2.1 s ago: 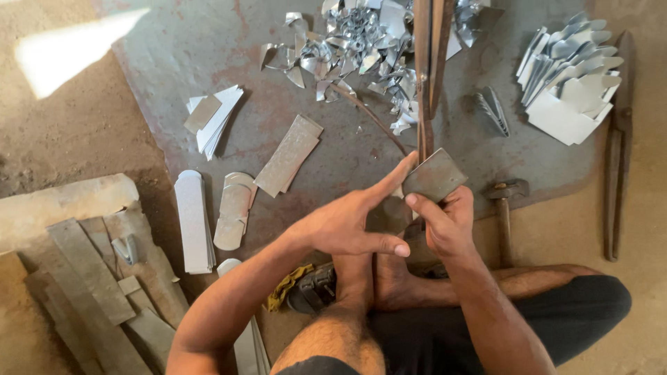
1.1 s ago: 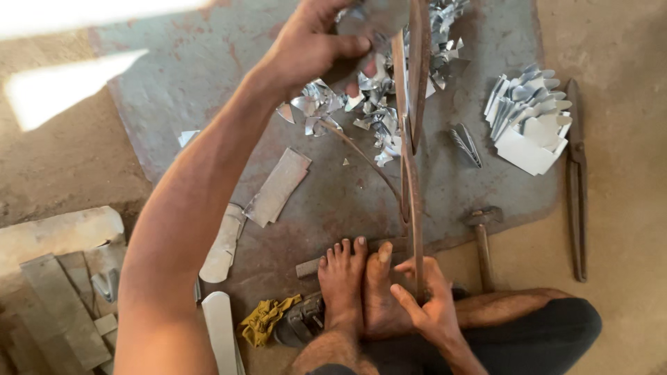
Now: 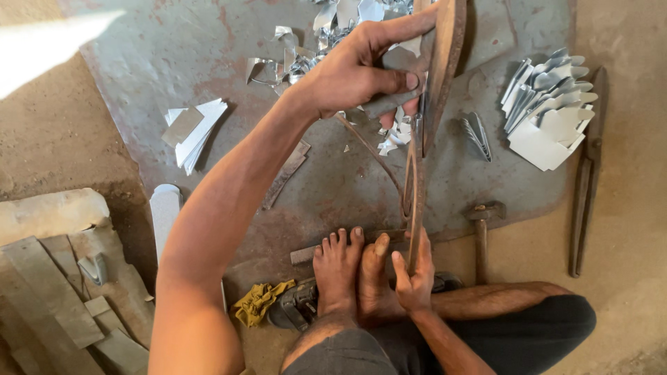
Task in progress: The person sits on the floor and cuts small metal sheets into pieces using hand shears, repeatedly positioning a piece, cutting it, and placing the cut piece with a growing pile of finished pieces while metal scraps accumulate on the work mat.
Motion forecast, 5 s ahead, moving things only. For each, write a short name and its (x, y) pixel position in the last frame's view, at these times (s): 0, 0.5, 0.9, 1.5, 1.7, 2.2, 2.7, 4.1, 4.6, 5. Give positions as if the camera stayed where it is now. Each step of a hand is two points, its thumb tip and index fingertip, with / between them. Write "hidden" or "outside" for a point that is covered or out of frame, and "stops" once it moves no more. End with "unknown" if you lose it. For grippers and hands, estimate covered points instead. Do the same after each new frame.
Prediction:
dull notched metal plate: (434, 60) (425, 76) (350, 40) (411, 240) (414, 234) (425, 160) (438, 65) (414, 74) (330, 151) (316, 200)
left hand: (413, 79)/(448, 13) (407, 91)/(437, 27) (388, 72)/(410, 20) (393, 220)/(403, 188) (386, 237)/(399, 209) outside (401, 58)/(388, 64) (408, 85)/(414, 66) (305, 170)/(301, 146) (297, 227)/(303, 203)
right hand: (397, 254)/(416, 226) (393, 273)/(386, 256) (401, 299)/(422, 260) (422, 244)/(420, 238) (420, 235)/(418, 230) (389, 273)/(402, 256) (390, 293)/(383, 287) (390, 274)/(390, 257) (348, 223)/(352, 195) (317, 220)/(312, 214)

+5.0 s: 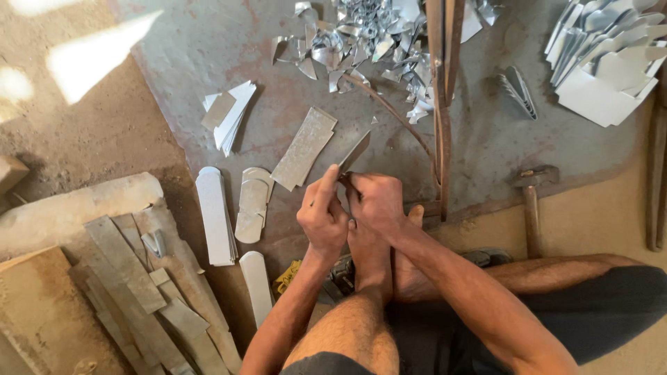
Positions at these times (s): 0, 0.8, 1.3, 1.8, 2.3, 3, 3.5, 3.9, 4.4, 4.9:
dull notched metal plate: (346, 165) (351, 152) (351, 151) (341, 170) (367, 175) (389, 219) (412, 181) (429, 182) (431, 177) outside
left hand: (329, 192)/(332, 165) (331, 176)/(340, 150) (333, 171)/(337, 149) (333, 173)/(333, 153) (341, 174)/(317, 116) (398, 220)/(408, 190) (406, 205)/(394, 150) (413, 252)/(428, 132) (419, 207)/(430, 135) outside
right hand: (348, 185)/(343, 180) (348, 168)/(352, 166) (356, 167)/(364, 167) (370, 190)/(358, 131) (384, 191)/(386, 180) (384, 263)/(421, 193) (409, 200)/(408, 180) (434, 188)/(429, 175) (438, 179)/(435, 171) (431, 258)/(432, 238)

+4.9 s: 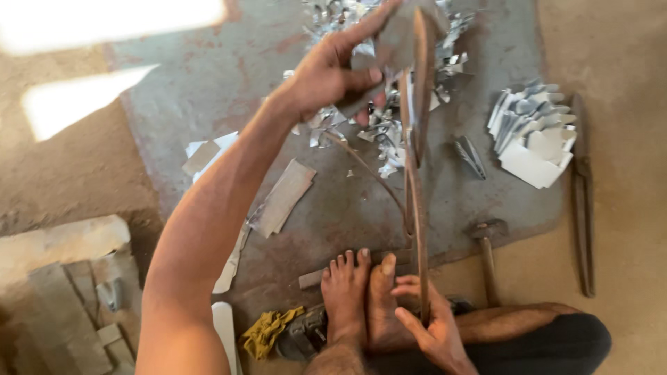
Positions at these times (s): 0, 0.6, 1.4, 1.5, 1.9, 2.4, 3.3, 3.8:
dull notched metal plate: (391, 57) (417, 87) (424, 86) (424, 88) (415, 187) (416, 253) (429, 89) (435, 98)
left hand: (376, 77)/(391, 6) (402, 102)/(426, 44) (404, 109)/(425, 50) (404, 114)/(425, 59) (364, 198)/(418, 169) (396, 239)/(406, 209) (397, 76)/(379, 89) (398, 88)/(381, 109)
right hand: (400, 310)/(401, 290) (404, 300)/(396, 287) (403, 267)/(420, 240) (401, 277)/(407, 253) (442, 288)/(470, 238) (423, 255)/(421, 248) (402, 309)/(394, 298) (404, 298)/(396, 285)

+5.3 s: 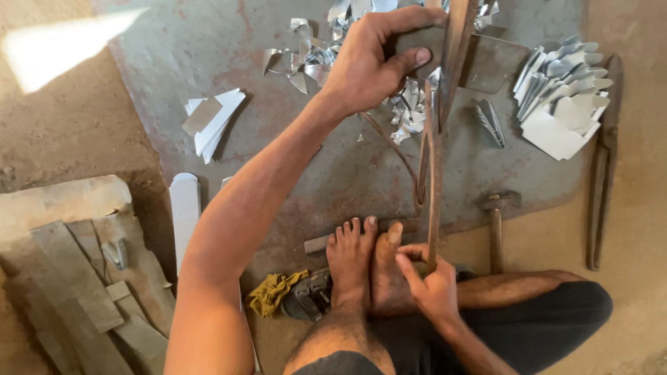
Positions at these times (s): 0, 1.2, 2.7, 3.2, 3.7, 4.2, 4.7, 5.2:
dull notched metal plate: (459, 58) (326, 201) (328, 238) (300, 221) (305, 219) (280, 210) (259, 213) (262, 214)
left hand: (419, 55)/(437, 21) (311, 237)/(323, 207) (308, 260)/(328, 238) (285, 240)/(290, 223) (298, 230)/(303, 212) (268, 215)/(269, 198) (241, 222)/(240, 207) (227, 198)/(247, 187)
right hand: (402, 257)/(400, 251) (326, 223)/(330, 217) (326, 253)/(326, 245) (322, 234)/(316, 230) (337, 229)/(322, 200) (307, 229)/(296, 182) (283, 183)/(278, 152) (315, 201)/(279, 173)

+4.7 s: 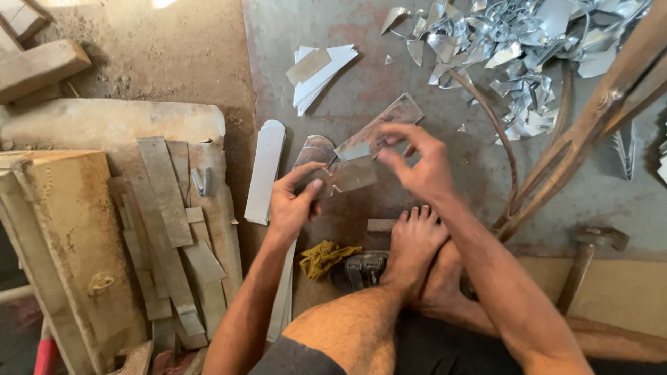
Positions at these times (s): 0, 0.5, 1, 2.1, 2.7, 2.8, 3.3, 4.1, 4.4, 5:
large rusty metal shears: (596, 112) (596, 112) (596, 112) (596, 112) (596, 112) (596, 112) (581, 109) (586, 118) (584, 111) (581, 112)
dull notched metal plate: (339, 178) (344, 181) (411, 145) stops
shiny galvanized metal sheet: hidden hidden (384, 180) (452, 197) (449, 199) (465, 205) (565, 74) (573, 91) (569, 85) (567, 79)
left hand: (320, 183)/(324, 168) (318, 155)/(338, 149) (368, 184)/(377, 161) (447, 230)/(453, 156) (444, 215)/(440, 148) (456, 213)/(458, 154) (563, 94)/outside (568, 110)/(598, 22) (560, 110)/(595, 20) (557, 100)/(611, 11)
right hand: (378, 155)/(383, 121) (402, 181)/(378, 143) (406, 177)/(388, 145) (435, 201)/(430, 187) (454, 195)/(470, 152) (476, 208)/(520, 143) (484, 280)/(513, 255) (496, 292)/(475, 276) (484, 270)/(488, 244) (490, 270)/(498, 242)

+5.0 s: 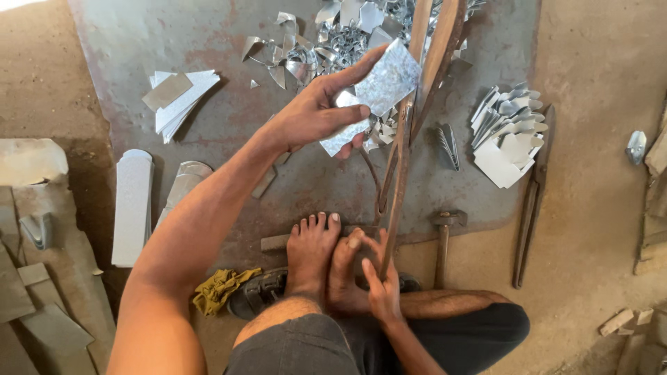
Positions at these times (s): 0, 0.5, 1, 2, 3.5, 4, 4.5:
large rusty metal shears: (406, 123) (406, 124) (411, 116) (403, 130) (408, 129) (401, 132) (393, 132)
shiny galvanized metal sheet: (370, 98) (368, 84) (376, 81) (391, 65) hidden hidden hidden
left hand: (368, 114)/(383, 48) (370, 121)/(349, 9) (350, 80)/(354, 77) (358, 54)/(360, 46) unknown
right hand: (366, 262)/(370, 237) (365, 258)/(367, 233) (368, 266)/(365, 243) (365, 269)/(373, 238) (365, 268)/(372, 238) (364, 269)/(383, 235) (362, 244)/(399, 216)

